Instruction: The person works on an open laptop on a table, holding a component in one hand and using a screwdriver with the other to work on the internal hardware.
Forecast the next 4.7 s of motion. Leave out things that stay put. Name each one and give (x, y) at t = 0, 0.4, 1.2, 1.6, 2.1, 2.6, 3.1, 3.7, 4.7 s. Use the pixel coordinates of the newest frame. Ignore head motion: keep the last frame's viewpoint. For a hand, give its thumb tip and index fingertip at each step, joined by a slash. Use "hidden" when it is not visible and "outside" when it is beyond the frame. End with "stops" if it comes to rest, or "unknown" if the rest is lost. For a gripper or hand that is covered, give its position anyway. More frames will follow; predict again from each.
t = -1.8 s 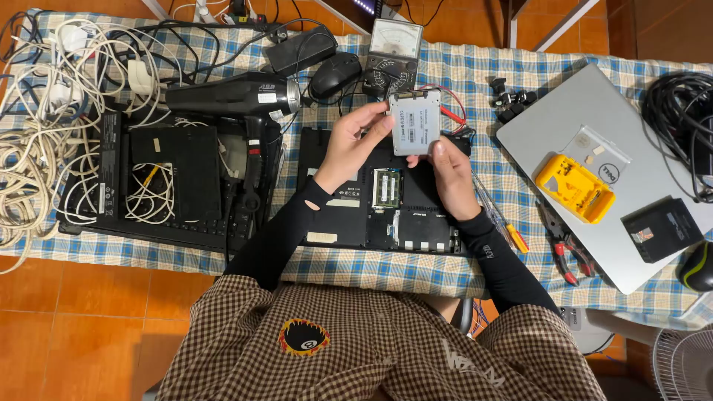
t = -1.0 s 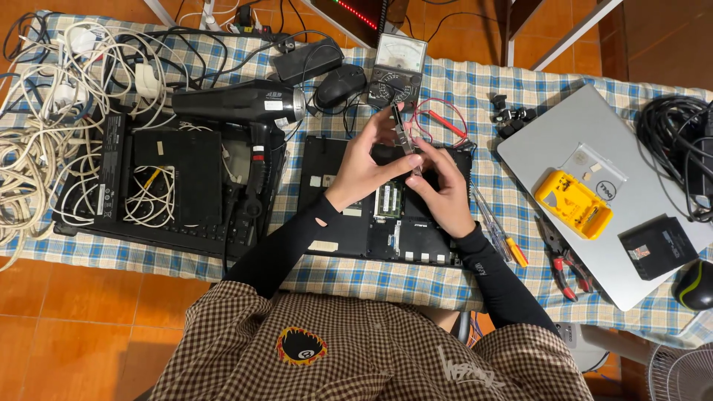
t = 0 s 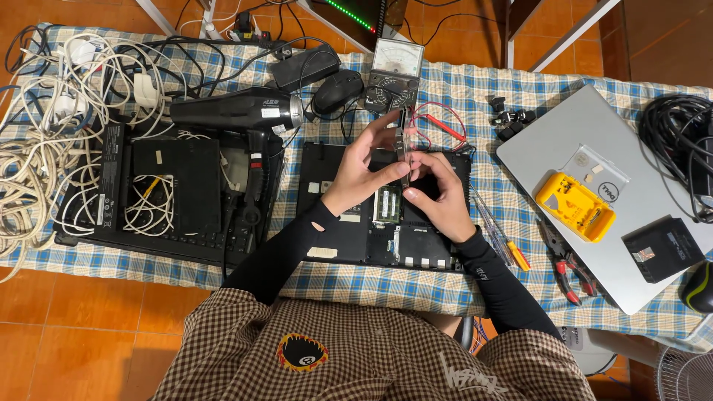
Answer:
silver SSD in metal caddy: (402, 146) (399, 147) (393, 152) (394, 146) (382, 131) (379, 138) (387, 146) stops
yellow and red screwdriver: (507, 241) (507, 241) (507, 241) (507, 241) (504, 234) (510, 241) (593, 227) (543, 83) (531, 84)
left hand: (407, 170)/(396, 111) (400, 158)/(394, 115) (388, 148)/(398, 116) (397, 165)/(405, 126) (375, 144)/(370, 110) (383, 143)/(371, 107) (390, 149)/(386, 120) (389, 141)/(382, 106) (393, 143)/(385, 118)
right hand: (404, 192)/(409, 157) (402, 192)/(408, 160) (400, 190)/(405, 164) (394, 190)/(400, 162) (504, 262)/(521, 254) (503, 263)/(525, 254) (586, 232)/(593, 229) (577, 77)/(590, 57) (557, 80)/(606, 46)

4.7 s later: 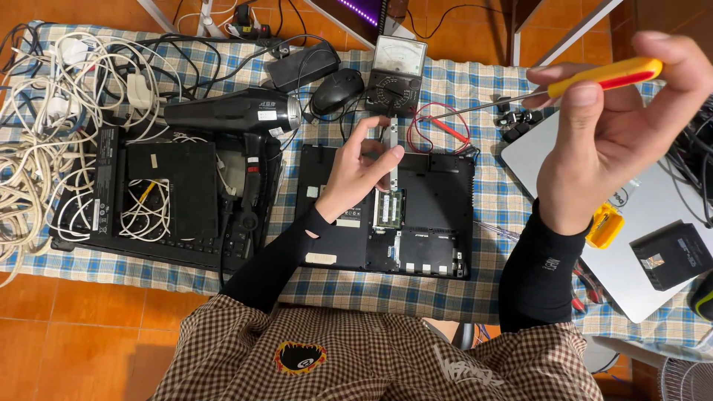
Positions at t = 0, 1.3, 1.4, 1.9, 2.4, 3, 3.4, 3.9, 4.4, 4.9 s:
silver SSD in metal caddy: (391, 151) (398, 162) (398, 162) (395, 163) (394, 163) (396, 168) (396, 169) (395, 170) (396, 175) (393, 175)
yellow and red screwdriver: (548, 91) (496, 107) (494, 107) (488, 108) (486, 108) (480, 120) (471, 123) (471, 126) (467, 134) (475, 141)
left hand: (398, 152)/(390, 123) (404, 166)/(394, 133) (404, 166)/(394, 133) (403, 166)/(392, 134) (403, 167)/(392, 135) (406, 171)/(394, 138) (407, 174)/(396, 143) (407, 176)/(397, 145) stops
right hand: (578, 98)/(636, 62) (517, 99)/(564, 65) (514, 98)/(558, 66) (507, 100)/(545, 73) (508, 101)/(539, 78) (478, 105)/(515, 92) (487, 107)/(501, 95) (487, 104)/(493, 105) (468, 123)/(488, 90) (508, 113)/(498, 104)

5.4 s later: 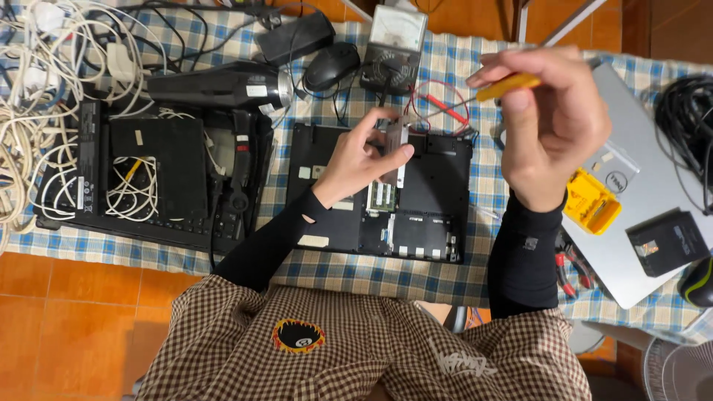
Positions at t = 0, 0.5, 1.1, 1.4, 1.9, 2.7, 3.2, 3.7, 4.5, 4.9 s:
right hand: (507, 87)/(507, 63) (484, 101)/(491, 67) (462, 105)/(486, 68) (485, 93)/(496, 57) (471, 100)/(486, 60) (477, 85)/(498, 43) (476, 89)/(493, 55) (477, 89)/(495, 52) (459, 103)/(483, 68) (479, 92)/(493, 56)

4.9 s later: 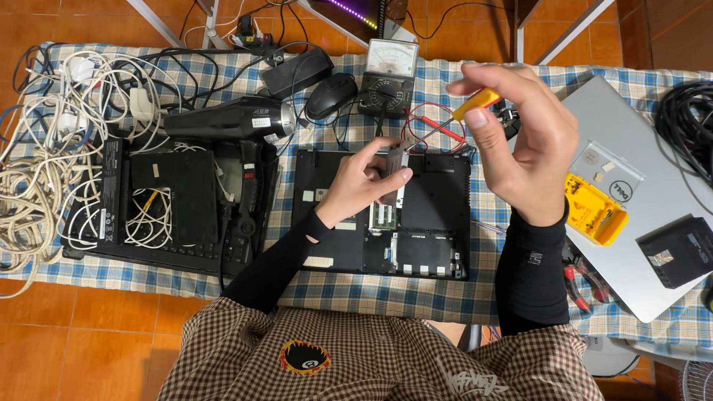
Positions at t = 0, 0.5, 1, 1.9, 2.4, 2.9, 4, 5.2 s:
right hand: (462, 110)/(472, 76) (464, 106)/(472, 71) (464, 105)/(477, 70) (449, 113)/(465, 87) (448, 117)/(466, 79) (449, 112)/(467, 75) (455, 102)/(470, 72) (456, 104)/(469, 72)

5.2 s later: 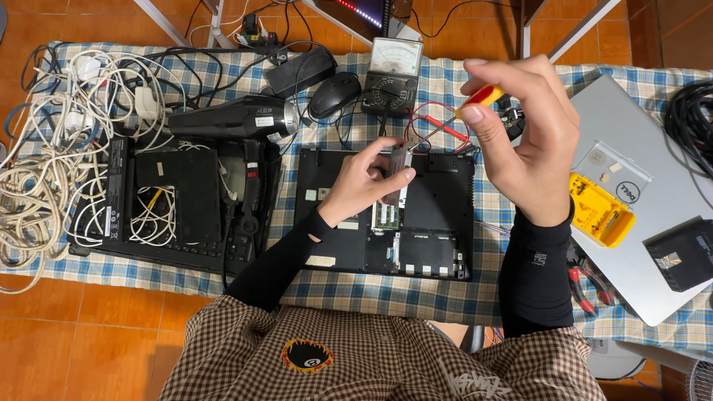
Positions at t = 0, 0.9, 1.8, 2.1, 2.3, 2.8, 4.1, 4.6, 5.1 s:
right hand: (462, 102)/(475, 69) (452, 114)/(471, 81) (461, 109)/(473, 75) (467, 103)/(477, 65) (461, 109)/(473, 75) (463, 109)/(476, 67) (451, 113)/(469, 83) (451, 120)/(470, 82) (451, 116)/(471, 74)

